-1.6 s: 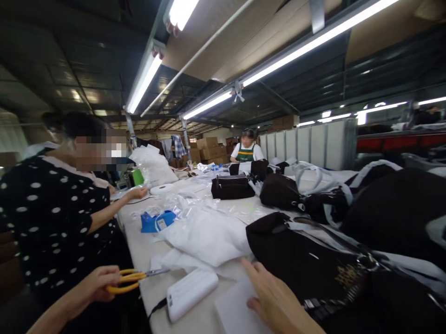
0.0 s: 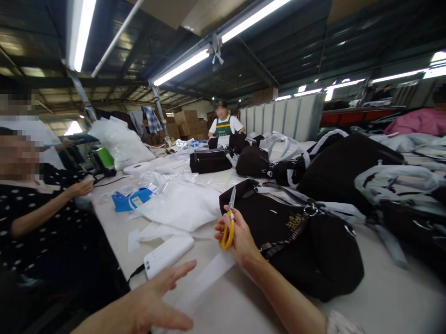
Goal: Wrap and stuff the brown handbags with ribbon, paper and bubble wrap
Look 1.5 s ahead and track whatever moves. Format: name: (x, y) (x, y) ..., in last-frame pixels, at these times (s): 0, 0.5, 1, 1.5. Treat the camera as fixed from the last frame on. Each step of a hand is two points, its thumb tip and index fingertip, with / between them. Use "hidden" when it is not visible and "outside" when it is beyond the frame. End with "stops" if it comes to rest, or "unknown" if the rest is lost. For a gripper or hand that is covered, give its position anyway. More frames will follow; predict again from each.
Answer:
yellow-handled scissors: (229, 221) (245, 203) (230, 222) (226, 233)
white wrapping sheet: (206, 281) (203, 270) (199, 269) (198, 262)
left hand: (165, 314)/(190, 318) (184, 254)/(175, 264) (181, 248)/(172, 255) (183, 241)/(169, 247)
right hand: (223, 212)/(225, 207) (245, 194)/(238, 192) (218, 216)/(221, 213) (209, 245)/(217, 225)

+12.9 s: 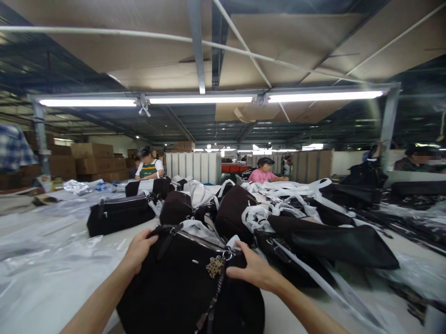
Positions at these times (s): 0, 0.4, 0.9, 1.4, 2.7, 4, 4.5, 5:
white wrapping sheet: hidden hidden hidden hidden outside (267, 319) (243, 307) (248, 309)
dark brown handbag with gold charm: (190, 286) (200, 294) (201, 288) (198, 294) (196, 309) (184, 290) stops
right hand: (234, 272)/(232, 248) (247, 265)/(235, 237) (248, 257)/(237, 234) (251, 262)/(243, 259) (261, 282)/(263, 288) (257, 278)/(261, 281) (240, 263)/(239, 267) (241, 263)/(239, 271)

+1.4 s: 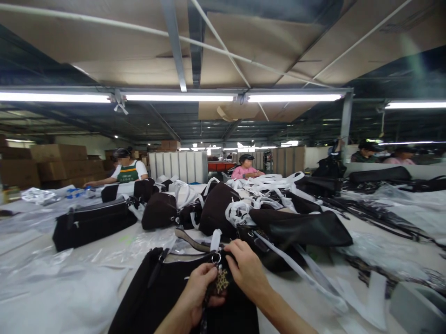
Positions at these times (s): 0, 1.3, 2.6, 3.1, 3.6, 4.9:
white wrapping sheet: hidden outside (245, 309) (224, 301) (228, 302) (229, 322)
dark brown handbag with gold charm: (180, 297) (178, 311) (164, 295) (166, 294) (166, 296) (172, 300)
left hand: (217, 266)/(219, 270) (223, 274)/(225, 273) (220, 264)/(217, 268) (219, 273)/(214, 264) (221, 281)/(215, 274) (232, 286)/(230, 272)
right hand: (231, 257)/(224, 255) (240, 274)/(242, 281) (236, 271)/(240, 274) (221, 259)/(221, 264) (222, 260)/(221, 267) (223, 268)/(224, 269)

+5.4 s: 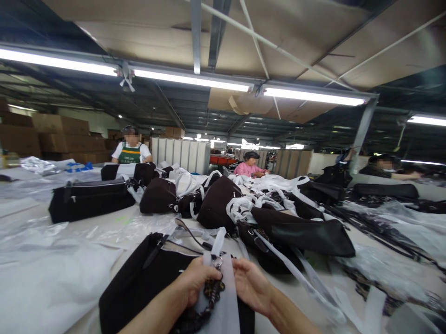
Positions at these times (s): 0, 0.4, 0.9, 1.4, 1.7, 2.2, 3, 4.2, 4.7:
white wrapping sheet: (222, 304) (225, 306) (224, 316) (224, 319) (224, 323) (225, 324) (228, 329) (221, 324) (222, 321)
dark brown handbag with gold charm: (162, 283) (163, 283) (164, 287) (166, 289) (168, 291) stops
left hand: (219, 279)/(222, 267) (223, 281)/(226, 269) (222, 293)/(228, 280) (223, 289)/(225, 286) (225, 293)/(228, 283) (222, 291)/(225, 282) (223, 300)/(228, 293) (228, 276)/(219, 282) (225, 273)/(214, 278)
right hand: (227, 263)/(217, 266) (220, 273)/(219, 263) (218, 269)/(223, 277) (216, 268)/(223, 274) (216, 267)/(224, 276) (223, 281)/(219, 272) (219, 284)/(220, 281) (217, 283)/(222, 283) (221, 286)/(220, 284)

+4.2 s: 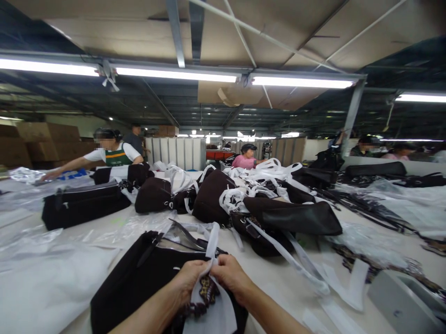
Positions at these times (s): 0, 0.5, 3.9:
right hand: (208, 270)/(213, 270) (211, 272)/(210, 271) outside

